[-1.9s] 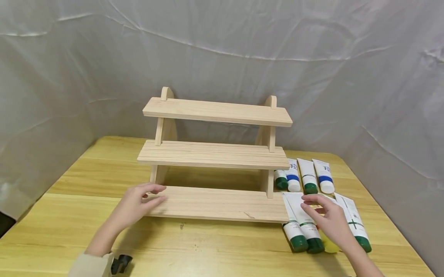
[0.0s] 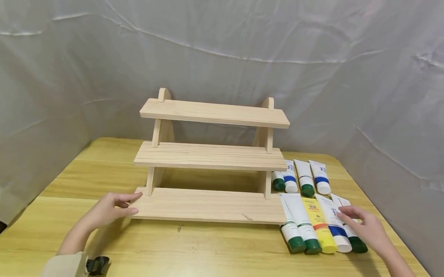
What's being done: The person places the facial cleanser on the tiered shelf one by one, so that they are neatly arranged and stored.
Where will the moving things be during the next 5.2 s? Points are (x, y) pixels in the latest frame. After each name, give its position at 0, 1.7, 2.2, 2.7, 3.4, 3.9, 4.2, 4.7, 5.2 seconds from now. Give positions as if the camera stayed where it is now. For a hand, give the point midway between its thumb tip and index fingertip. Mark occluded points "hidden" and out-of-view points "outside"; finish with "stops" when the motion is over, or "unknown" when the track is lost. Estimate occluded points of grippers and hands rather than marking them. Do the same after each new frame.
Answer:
white cleanser tube with green cap: (348, 222) (349, 224) (351, 226) (355, 218) (360, 204) (342, 195) (331, 189) (321, 179) (307, 174)
right hand: (338, 211) (348, 221) (348, 223) unknown

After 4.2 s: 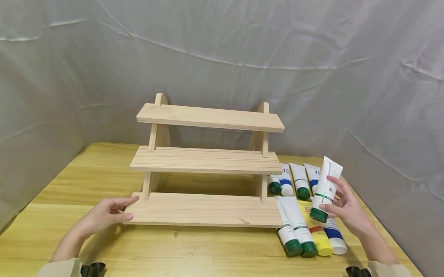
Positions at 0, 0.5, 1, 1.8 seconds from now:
white cleanser tube with green cap: (325, 189) (315, 180) (302, 174) (282, 158)
right hand: (325, 190) (316, 179) (304, 173) (284, 161)

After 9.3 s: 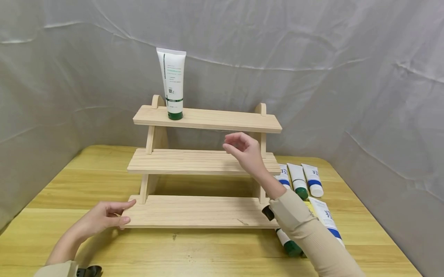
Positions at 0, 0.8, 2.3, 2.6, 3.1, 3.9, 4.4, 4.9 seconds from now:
right hand: (226, 142) (255, 160) (309, 188) (317, 194) (327, 204) (332, 220) (327, 220) (328, 219)

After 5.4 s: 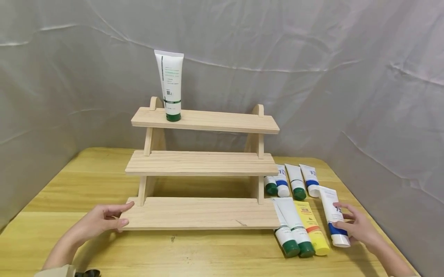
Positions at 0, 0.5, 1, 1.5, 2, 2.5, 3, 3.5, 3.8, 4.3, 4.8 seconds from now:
white cleanser tube with blue band: (334, 217) (329, 205) (322, 195) (311, 184) (300, 174) (285, 163) (271, 154) (261, 145) (252, 132) (238, 118) (235, 107)
right hand: (333, 212) (331, 199) (321, 189) (311, 180) (298, 172) (284, 161) (272, 153) (261, 146) (252, 136) (236, 124) (231, 114)

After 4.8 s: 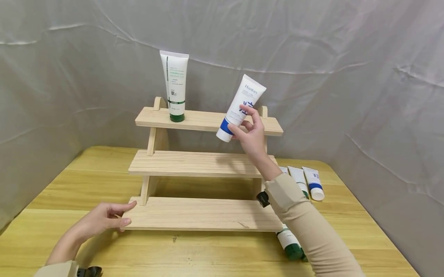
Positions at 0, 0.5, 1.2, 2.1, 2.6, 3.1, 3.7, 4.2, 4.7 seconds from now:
white cleanser tube with blue band: (239, 109) (234, 98) (222, 95) (214, 91) stops
right hand: (235, 115) (228, 107) (218, 108) (213, 115) (211, 115) (218, 119) (228, 131) (239, 145) (246, 158)

